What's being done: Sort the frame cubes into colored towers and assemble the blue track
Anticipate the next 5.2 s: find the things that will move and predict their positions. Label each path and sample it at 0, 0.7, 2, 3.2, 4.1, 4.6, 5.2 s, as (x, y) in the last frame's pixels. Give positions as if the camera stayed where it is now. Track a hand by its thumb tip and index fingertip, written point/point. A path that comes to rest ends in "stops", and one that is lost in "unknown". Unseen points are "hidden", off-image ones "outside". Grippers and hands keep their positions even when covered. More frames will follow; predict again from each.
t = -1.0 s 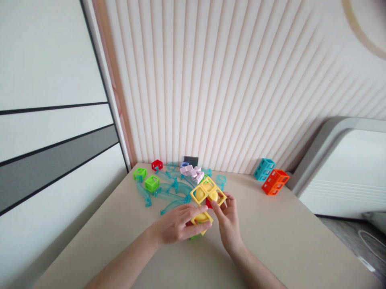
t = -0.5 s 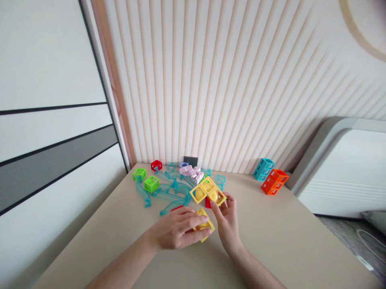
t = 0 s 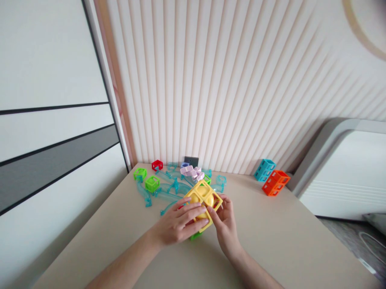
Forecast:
yellow three-cube block: (204, 195) (203, 195) (200, 205) (199, 212) (201, 213) (200, 214) (200, 210)
yellow frame cube: (203, 219) (202, 214) (205, 224) (207, 228) (210, 230) (209, 231) (210, 225)
left hand: (198, 222)/(209, 221) (192, 212)/(203, 206) (199, 225)/(194, 195) (198, 233)/(192, 193) (204, 241)/(192, 194) (204, 245)/(191, 194) (205, 239)/(190, 192)
right hand: (212, 207)/(218, 198) (215, 205)/(216, 198) (208, 212)/(211, 193) (206, 217)/(209, 197) (208, 216)/(208, 195) (211, 211)/(208, 196) (214, 205)/(211, 191)

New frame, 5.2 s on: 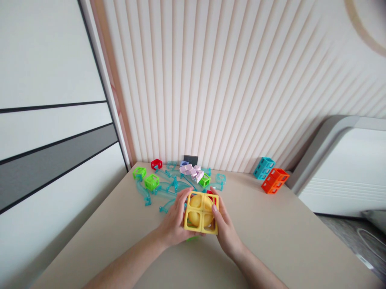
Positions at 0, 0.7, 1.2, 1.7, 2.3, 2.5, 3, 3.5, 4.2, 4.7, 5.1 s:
yellow three-cube block: (200, 209) (199, 209) (199, 208) (196, 203) (203, 200) (201, 199) (203, 198) (214, 190) (241, 167) stops
yellow frame cube: (209, 223) (208, 224) (208, 223) (205, 217) (213, 207) (212, 206) (213, 196) (223, 187) (247, 169) stops
left hand: (204, 237)/(190, 191) (203, 232)/(189, 189) (200, 231)/(187, 191) (199, 223)/(182, 187) (196, 220)/(190, 200) (197, 222)/(184, 192) (193, 212)/(188, 202) (198, 211)/(205, 202) (134, 237)/(147, 229) unknown
right hand: (214, 203)/(211, 189) (212, 205)/(207, 194) (212, 206)/(206, 192) (210, 207)/(200, 194) (218, 209)/(213, 193) (215, 210)/(212, 193) (202, 218)/(214, 193) (206, 208)/(221, 184) (235, 172)/(249, 171) (238, 185)/(247, 178) (268, 190)/(274, 194)

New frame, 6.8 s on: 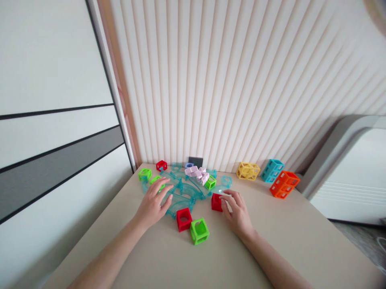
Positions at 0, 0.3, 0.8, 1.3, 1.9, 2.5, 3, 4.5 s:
green frame cube: (200, 231) (200, 231) (200, 231) (206, 231) (214, 213) (204, 224) (194, 220) (192, 214)
green frame cube: (210, 183) (210, 183) (210, 183) (210, 183) (210, 183) (210, 183) (210, 183) (219, 180)
left hand: (169, 194)/(174, 186) (174, 202)/(180, 195) (189, 229)/(200, 218) (190, 225)/(197, 221) (188, 220)/(194, 219) (197, 249)/(199, 210) (188, 222)/(199, 215) (190, 222)/(193, 201)
right hand: (224, 200)/(220, 198) (218, 229)/(213, 223) (208, 235)/(204, 232) (213, 235)/(210, 232) (220, 218)/(219, 217) (212, 230)/(204, 229) (223, 198)/(218, 193) (219, 180)/(223, 177)

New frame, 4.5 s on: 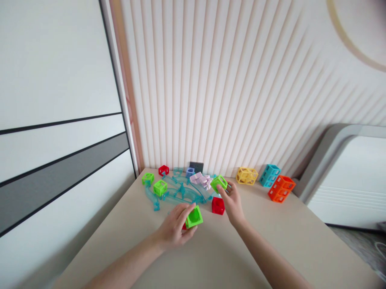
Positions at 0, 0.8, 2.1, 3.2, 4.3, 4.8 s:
green frame cube: (194, 217) (200, 221) (199, 215) (197, 216) (197, 219) (199, 223)
green frame cube: (219, 184) (223, 204) (214, 214) (213, 218) (214, 223) (215, 235)
left hand: (192, 224)/(195, 204) (201, 218)/(198, 211) (197, 215)/(198, 204) (192, 213)/(195, 206) (204, 233)/(197, 212) (206, 240)/(201, 207)
right hand: (219, 184)/(223, 181) (224, 206)/(218, 201) (217, 218)/(210, 209) (211, 233)/(217, 204) (209, 235)/(211, 217) (210, 236)/(210, 216)

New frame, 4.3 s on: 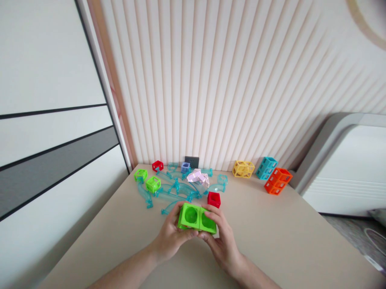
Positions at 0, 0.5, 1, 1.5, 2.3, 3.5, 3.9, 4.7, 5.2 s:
green frame cube: (190, 217) (192, 221) (208, 212) (193, 232) (189, 238) (197, 212) (194, 217) (193, 223) (191, 227)
green frame cube: (207, 221) (209, 232) (223, 221) (212, 241) (210, 244) (211, 220) (208, 222) (209, 226) (207, 228)
green frame cube: (141, 175) (141, 175) (141, 175) (141, 175) (147, 170) (181, 194) (186, 204) (189, 204) (193, 211)
left hand: (197, 232)/(191, 210) (199, 239)/(195, 204) (150, 169)/(151, 162) (147, 173)/(140, 179) (147, 173)/(147, 166) (173, 200)/(181, 194) (178, 209)/(190, 209) (183, 214)/(183, 188) (186, 218)/(191, 195)
right hand: (202, 234)/(205, 215) (204, 235)/(203, 213) (217, 227)/(219, 219) (205, 251)/(205, 237) (201, 262)/(200, 244) (204, 221)/(211, 199) (201, 225)/(205, 205) (201, 228)/(206, 208) (200, 230)/(206, 203)

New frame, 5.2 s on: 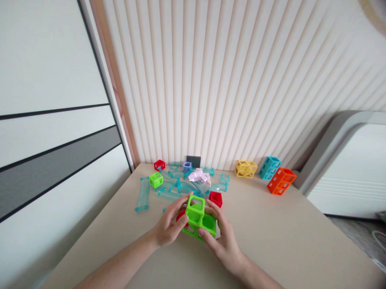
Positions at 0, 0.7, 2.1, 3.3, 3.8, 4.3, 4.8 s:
green frame cube: (192, 226) (196, 221) (199, 215) (194, 221) (194, 220) (198, 214) (198, 218)
green frame cube: (208, 227) (210, 224) (215, 222) (211, 226) (211, 226) (214, 221) (214, 223)
green frame cube: (195, 210) (201, 203) (207, 199) (200, 205) (201, 203) (205, 200) (203, 204)
green frame cube: (156, 180) (156, 180) (156, 180) (155, 179) (157, 174) (173, 212) (187, 237)
left hand: (187, 216)/(193, 194) (193, 212)/(195, 195) (181, 198)/(184, 188) (157, 183)/(154, 175) (158, 177)/(154, 167) (174, 197)/(185, 198) (191, 222)/(206, 218)
right hand: (201, 229)/(207, 202) (203, 220)/(204, 201) (209, 211)/(205, 204) (203, 218)/(201, 209) (204, 216)/(202, 207) (207, 213)/(208, 203) (206, 219)/(207, 204)

